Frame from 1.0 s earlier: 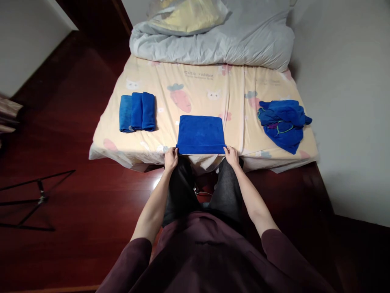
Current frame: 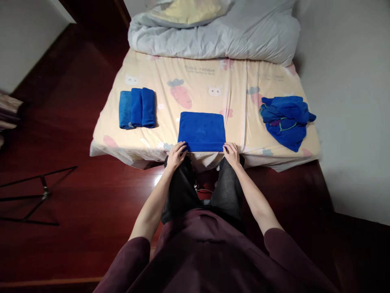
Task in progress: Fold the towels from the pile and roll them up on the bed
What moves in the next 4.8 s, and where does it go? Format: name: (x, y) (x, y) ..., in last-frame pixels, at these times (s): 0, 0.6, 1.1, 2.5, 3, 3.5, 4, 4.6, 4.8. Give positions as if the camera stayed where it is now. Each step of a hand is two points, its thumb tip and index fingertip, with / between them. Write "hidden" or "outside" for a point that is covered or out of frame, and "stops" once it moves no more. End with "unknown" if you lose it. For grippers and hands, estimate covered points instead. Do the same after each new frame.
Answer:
left hand: (186, 151)/(187, 147) (180, 151)/(186, 143) (177, 147)/(179, 144) (178, 144)/(178, 142) (179, 146)/(182, 142) (183, 151)/(185, 142) (177, 147)/(179, 142) stops

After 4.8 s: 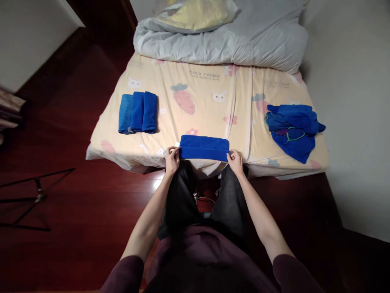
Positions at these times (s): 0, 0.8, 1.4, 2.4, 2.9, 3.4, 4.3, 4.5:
blue towel: (204, 148) (205, 149) (204, 149) (204, 153) (203, 152) (205, 150) (152, 126) (139, 118)
left hand: (178, 152)/(181, 149) (184, 159)/(186, 148) (178, 154)/(179, 148) (179, 148)/(180, 147) unknown
right hand: (228, 155)/(228, 152) (225, 160)/(221, 152) (228, 155)/(227, 152) (228, 153)/(228, 153) (229, 154)/(227, 153) (228, 157)/(228, 154) (120, 125)/(135, 117) (96, 116)/(116, 105)

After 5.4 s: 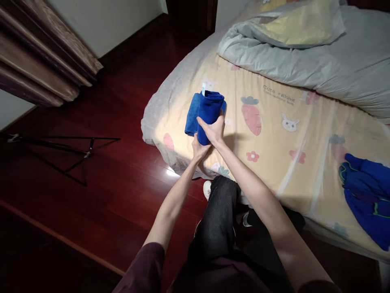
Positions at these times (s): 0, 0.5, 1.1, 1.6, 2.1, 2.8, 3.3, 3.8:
blue towel: (209, 114) (206, 118) (208, 125) stops
blue towel: (373, 177) (373, 177) (373, 177) (373, 182) (375, 182) (307, 187) (264, 221) (267, 197)
left hand: (212, 142)/(201, 133) (211, 153)/(199, 142) (239, 216)/(239, 202) (249, 219)/(250, 205) (251, 218)/(250, 207) (335, 248)/(360, 248) outside (291, 264)/(296, 261)
right hand: (197, 115)/(211, 108) (204, 137)/(223, 121) (312, 182)/(312, 175) outside outside outside outside outside

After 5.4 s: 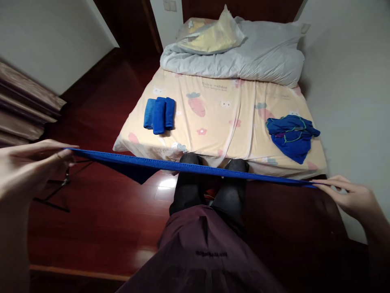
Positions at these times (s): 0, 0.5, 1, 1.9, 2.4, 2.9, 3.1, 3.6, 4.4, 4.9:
blue towel: (192, 169) (228, 140) (226, 100) (222, 129) (223, 132) (219, 134) (218, 134) (218, 135) (216, 137) (212, 142)
left hand: (75, 154)/(73, 153) (150, 100)/(149, 101) (158, 87)/(157, 87) (176, 139)/(178, 140) (186, 139)/(188, 137) (211, 136)/(214, 133) (208, 136)/(212, 134) (187, 134)/(191, 132) (191, 124)/(188, 119) unknown
right hand: (318, 184)/(314, 180) (300, 124)/(305, 130) (292, 112)/(296, 109) (264, 152)/(260, 154) (260, 149)/(255, 146) (212, 135)/(210, 130) (215, 138)/(212, 131) (245, 138)/(242, 133) (254, 129)/(254, 125) (259, 124)/(259, 124)

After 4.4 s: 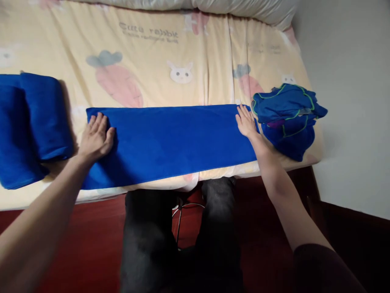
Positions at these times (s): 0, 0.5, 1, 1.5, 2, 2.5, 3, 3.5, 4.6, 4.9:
blue towel: (177, 142) (177, 143) (175, 138) (176, 134) (183, 136) (188, 135) (179, 135) (175, 138) (179, 141) (179, 141)
right hand: (235, 117)/(234, 108) (240, 104)/(241, 104) (235, 107)/(236, 98) (237, 132)/(237, 117) (245, 148)/(248, 130) (253, 108)/(254, 103) (254, 105)/(258, 105) (246, 140)/(248, 128) (193, 190)/(193, 181) (189, 182)/(187, 173)

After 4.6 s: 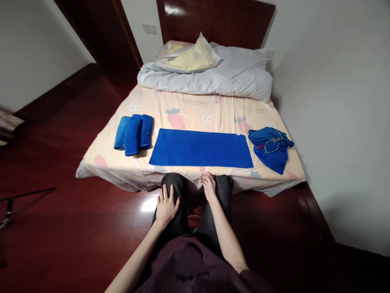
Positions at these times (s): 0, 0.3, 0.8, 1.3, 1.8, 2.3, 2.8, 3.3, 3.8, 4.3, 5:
blue towel: (202, 148) (202, 148) (202, 148) (203, 148) (204, 147) (204, 146) (208, 145) (213, 141) (214, 134) (200, 159) (198, 111)
left hand: (178, 197)/(171, 186) (181, 190)/(179, 179) (204, 145)/(205, 143) (206, 132)/(206, 132) (210, 131)/(207, 129) (208, 128)/(208, 127) (208, 120)/(209, 119) (200, 105)/(198, 101) (178, 100)/(177, 95) (146, 133)/(147, 127) (165, 95)/(163, 86)
right hand: (206, 174)/(206, 172) (204, 169)/(203, 167) (206, 163)/(204, 165) (207, 165)/(204, 164) (206, 165)/(205, 163) (207, 167)/(205, 166) (216, 166)/(214, 167) (250, 147)/(246, 153) (268, 127)/(271, 131) (256, 144)/(260, 142) (230, 111)/(235, 103)

